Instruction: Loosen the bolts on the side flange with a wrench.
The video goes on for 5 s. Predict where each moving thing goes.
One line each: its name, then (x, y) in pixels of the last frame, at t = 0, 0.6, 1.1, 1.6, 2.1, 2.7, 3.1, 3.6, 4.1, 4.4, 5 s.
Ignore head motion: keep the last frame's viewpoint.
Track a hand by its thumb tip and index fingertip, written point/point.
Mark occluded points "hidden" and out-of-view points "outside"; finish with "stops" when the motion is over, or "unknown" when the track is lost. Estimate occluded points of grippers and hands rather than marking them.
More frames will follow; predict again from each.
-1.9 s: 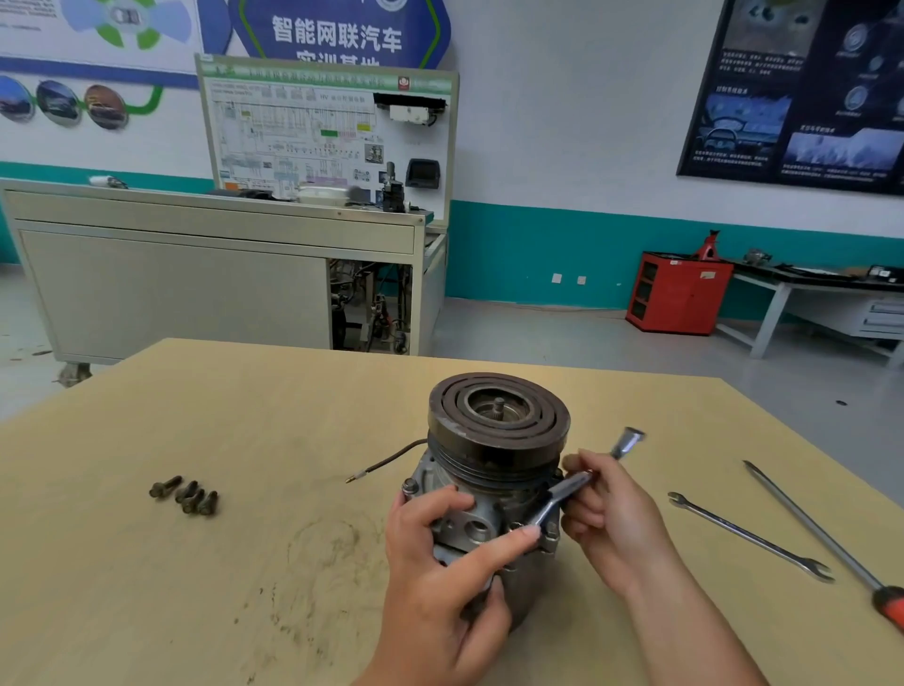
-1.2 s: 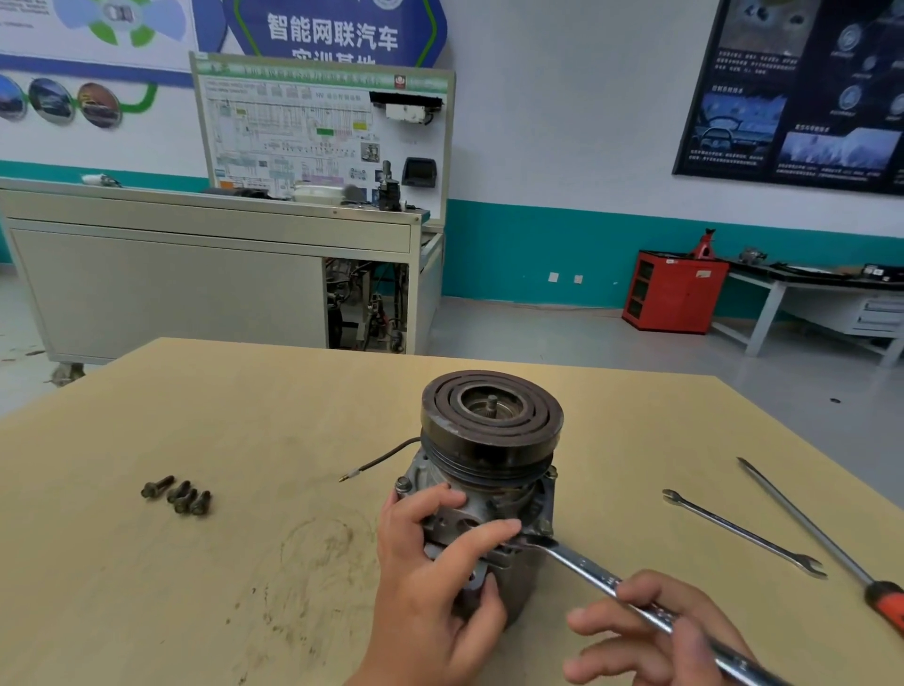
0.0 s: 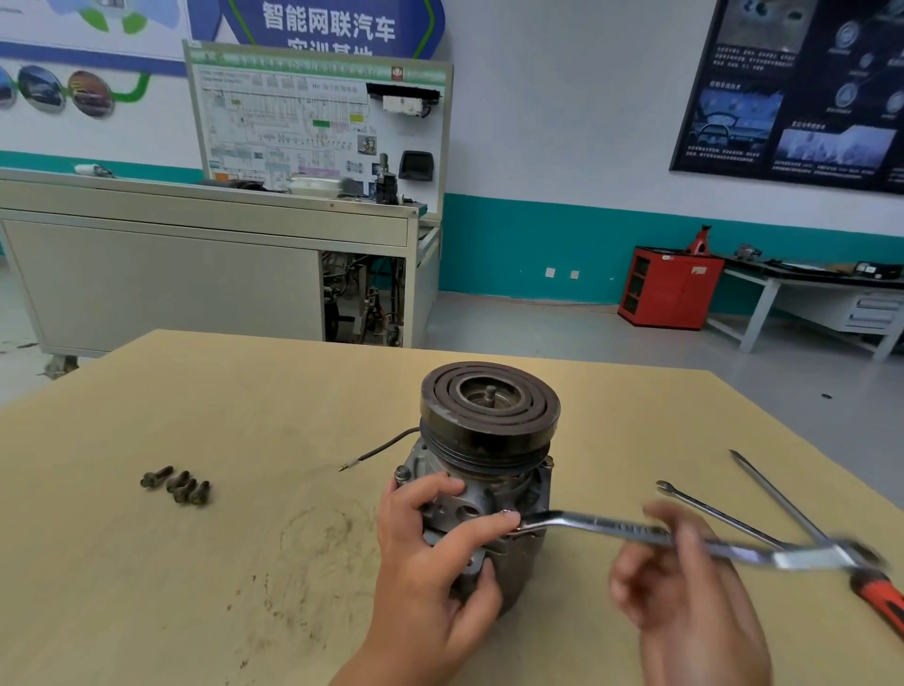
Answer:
chrome offset ring wrench: (678, 539) (681, 585) (681, 559) (693, 579) (649, 611) (695, 522) (634, 625) (620, 476) (659, 598) (621, 623) (594, 465)
left hand: (488, 556)/(518, 512) (489, 559)/(495, 479) (488, 553)/(515, 507) (487, 557)/(479, 462) (491, 557)/(511, 501) (489, 557)/(478, 464) (490, 557)/(499, 481) (488, 553)/(521, 500) (490, 560)/(499, 479) (491, 557)/(500, 479) (487, 552)/(523, 509)
right hand: (695, 499)/(649, 519) (765, 630)/(673, 585) (655, 515)/(612, 545) (743, 622)/(658, 562) (709, 681)/(613, 625) (734, 503)/(675, 524) outside/(607, 660) (609, 456)/(581, 460) outside/(632, 600) outside/(565, 633) (620, 464)/(586, 489)

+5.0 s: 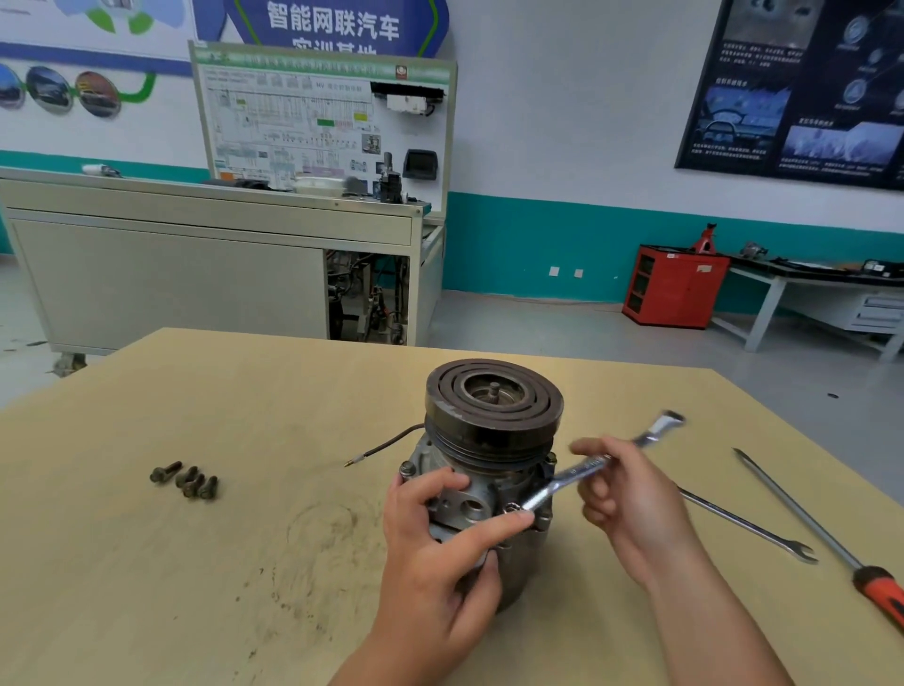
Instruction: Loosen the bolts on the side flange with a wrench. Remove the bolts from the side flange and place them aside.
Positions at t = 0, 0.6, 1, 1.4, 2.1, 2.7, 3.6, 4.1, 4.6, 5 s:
chrome offset ring wrench: (597, 463) (648, 596) (661, 593) (667, 501) (654, 595) (743, 518) (617, 522) stops
dark flange bolt: (511, 512) (509, 519) (509, 519) (509, 519) (509, 519) (509, 519) hidden hidden hidden (133, 514)
left hand: (490, 546)/(527, 503) (495, 548)/(501, 471) (495, 548)/(515, 497) (494, 542)/(513, 477) (491, 545)/(517, 497) (628, 633)/(649, 629) unknown
right hand: (622, 461)/(589, 485) outside/(636, 632) (730, 672)/(607, 581) (678, 475)/(632, 464) (643, 609)/(627, 610) (766, 504)/(706, 504) unknown

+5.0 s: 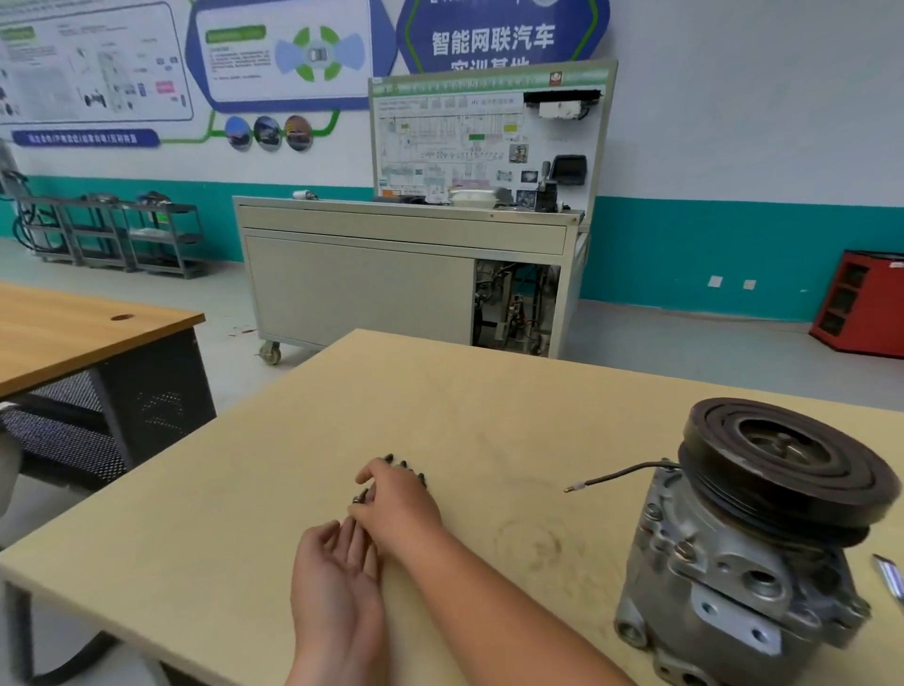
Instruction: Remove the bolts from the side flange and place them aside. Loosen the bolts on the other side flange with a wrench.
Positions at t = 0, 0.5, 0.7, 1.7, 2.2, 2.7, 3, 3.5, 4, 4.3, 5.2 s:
chrome offset ring wrench: (893, 580) (893, 580) (893, 580) (893, 580) outside outside outside outside outside outside outside
metal AC compressor with pulley: (756, 552) (756, 552) (756, 556) (728, 549) (718, 549) (719, 552) (714, 550) (732, 555) (746, 557) stops
left hand: (336, 521)/(352, 501) outside/(713, 565) (765, 608)/(709, 520) (627, 471)/(648, 475) (634, 472)/(658, 463) (623, 487)/(658, 489) (624, 490)/(641, 490) (628, 484)/(663, 489) (668, 521)/(662, 526) (647, 511)/(653, 527) (715, 612)/(665, 529)
right hand: (359, 498)/(358, 478) outside (855, 494)/(802, 486) (836, 578)/(827, 580) outside outside outside outside outside outside outside

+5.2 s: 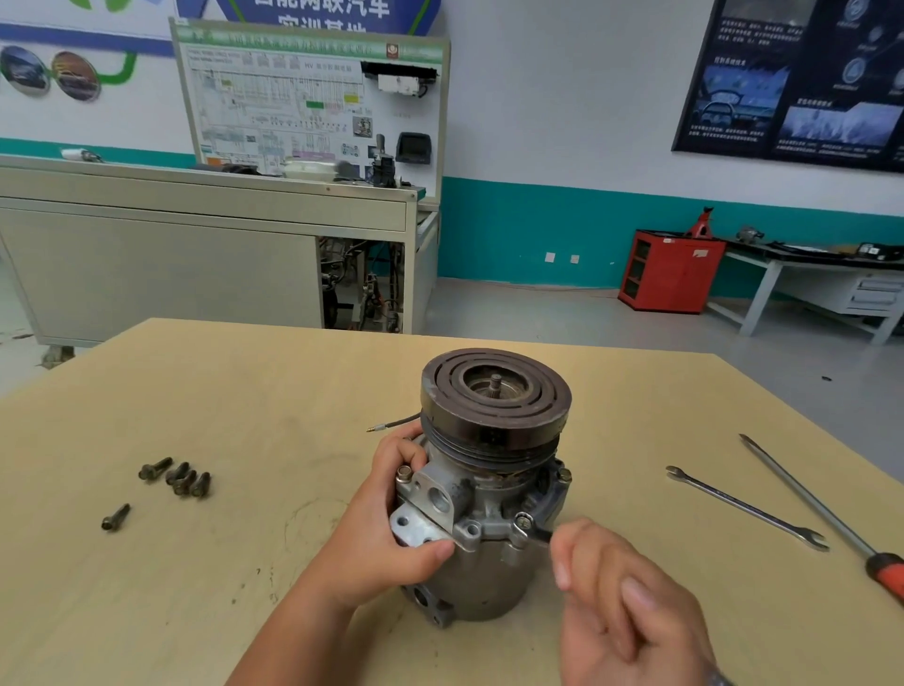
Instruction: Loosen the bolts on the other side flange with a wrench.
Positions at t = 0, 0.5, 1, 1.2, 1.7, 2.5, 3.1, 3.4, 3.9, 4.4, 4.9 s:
chrome offset ring wrench: (629, 601) (715, 531) (628, 645) (639, 628) (701, 555) (633, 623) (631, 462) (730, 511) (653, 617) (642, 469) (659, 619)
left hand: (453, 542)/(428, 476) (451, 536)/(425, 468) (412, 474)/(406, 472) (409, 476)/(407, 472) (411, 475)/(407, 473) (410, 478)/(406, 470) (405, 486)/(407, 472) (408, 486)/(409, 471) (408, 482)/(409, 472) (411, 490)/(413, 475) (435, 495)/(429, 465)
right hand: (587, 545)/(626, 617) (688, 444)/(651, 508) (561, 588)/outside (537, 674)/(557, 680) (679, 503)/(596, 474) (630, 651)/(599, 636) (603, 449)/(589, 458) (734, 475)/(666, 488) (711, 664)/(620, 629) (648, 454)/(639, 465) outside/(611, 626)

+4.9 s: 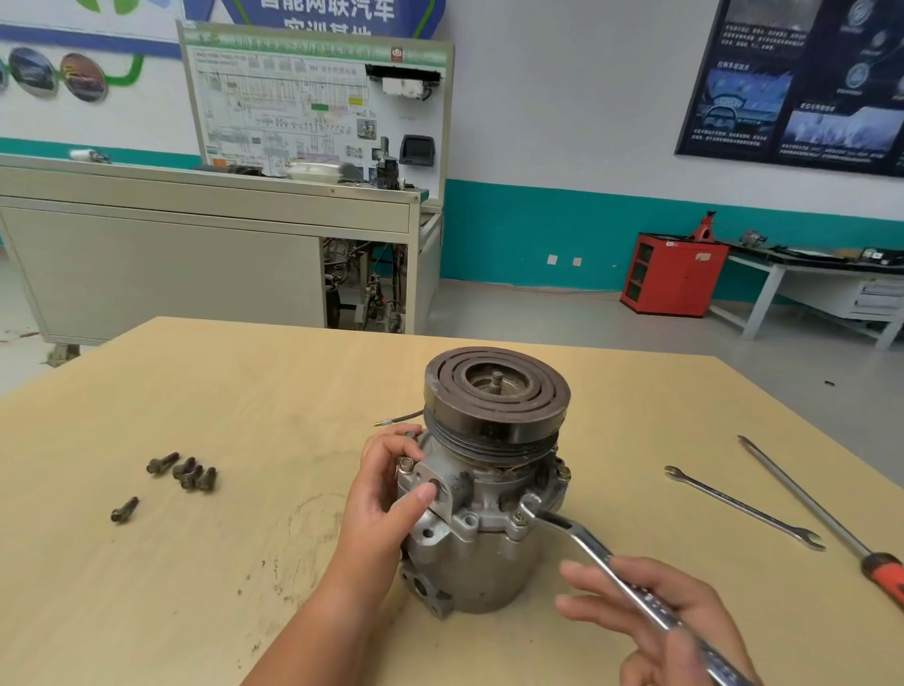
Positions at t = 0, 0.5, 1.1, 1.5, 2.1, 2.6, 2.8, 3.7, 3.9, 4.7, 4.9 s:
chrome offset ring wrench: (650, 604) (649, 501) (640, 599) (659, 581) (705, 495) (636, 615) (659, 538) (666, 593) (619, 477) (607, 608) (610, 601)
left hand: (436, 489)/(430, 460) (439, 493)/(425, 463) (440, 491)/(428, 468) (441, 490)/(425, 463) (439, 488)/(425, 460) (442, 501)/(432, 457) (438, 493)/(430, 456) (460, 521)/(433, 456) (462, 518)/(428, 457) (455, 505)/(430, 460) (455, 504)/(427, 462)
right hand: outside/(603, 610) (640, 502)/(612, 521) (714, 685)/(615, 591) (686, 574)/(608, 561) (705, 441)/(649, 454) (644, 639)/(613, 643) (675, 585)/(634, 553) (632, 569)/(597, 575) (622, 481)/(615, 496) (569, 646)/(557, 636) (578, 635)/(562, 638)

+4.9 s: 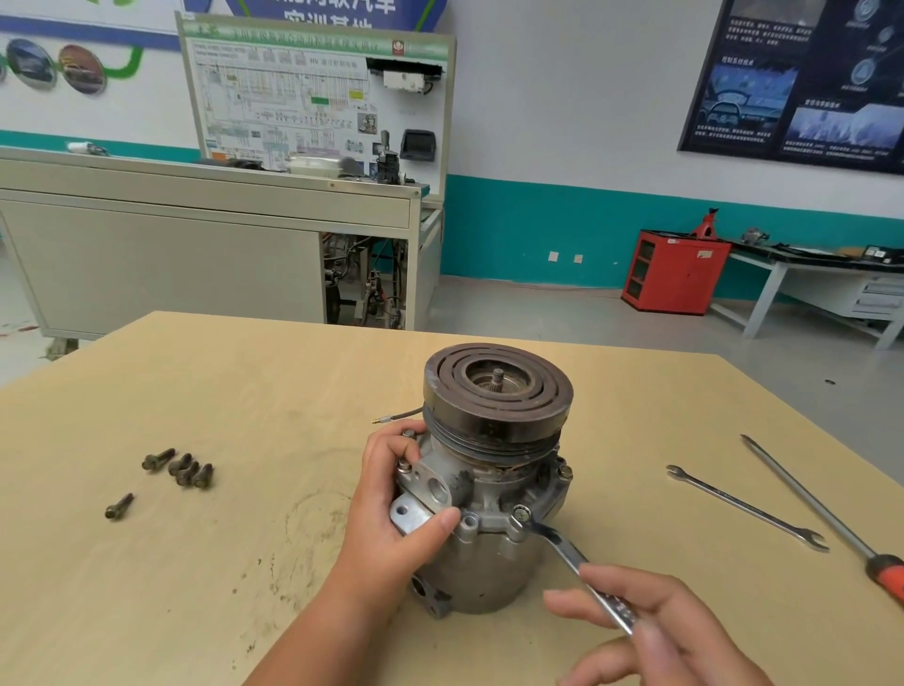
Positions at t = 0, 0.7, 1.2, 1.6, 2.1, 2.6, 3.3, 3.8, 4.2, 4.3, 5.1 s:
chrome offset ring wrench: (614, 608) (716, 532) (679, 601) (668, 496) (699, 582) (705, 578) (673, 601) (623, 473) (697, 596) (658, 604) (698, 581)
right hand: (581, 644)/(564, 645) (740, 526)/(669, 519) (658, 586)/(624, 608) (657, 492)/(633, 515) (737, 541)/(693, 505) (624, 546)/(630, 556) (627, 593)/(627, 603) (617, 464)/(616, 476) (791, 674)/(667, 608) (669, 596)/(605, 571) (734, 528)/(644, 501)

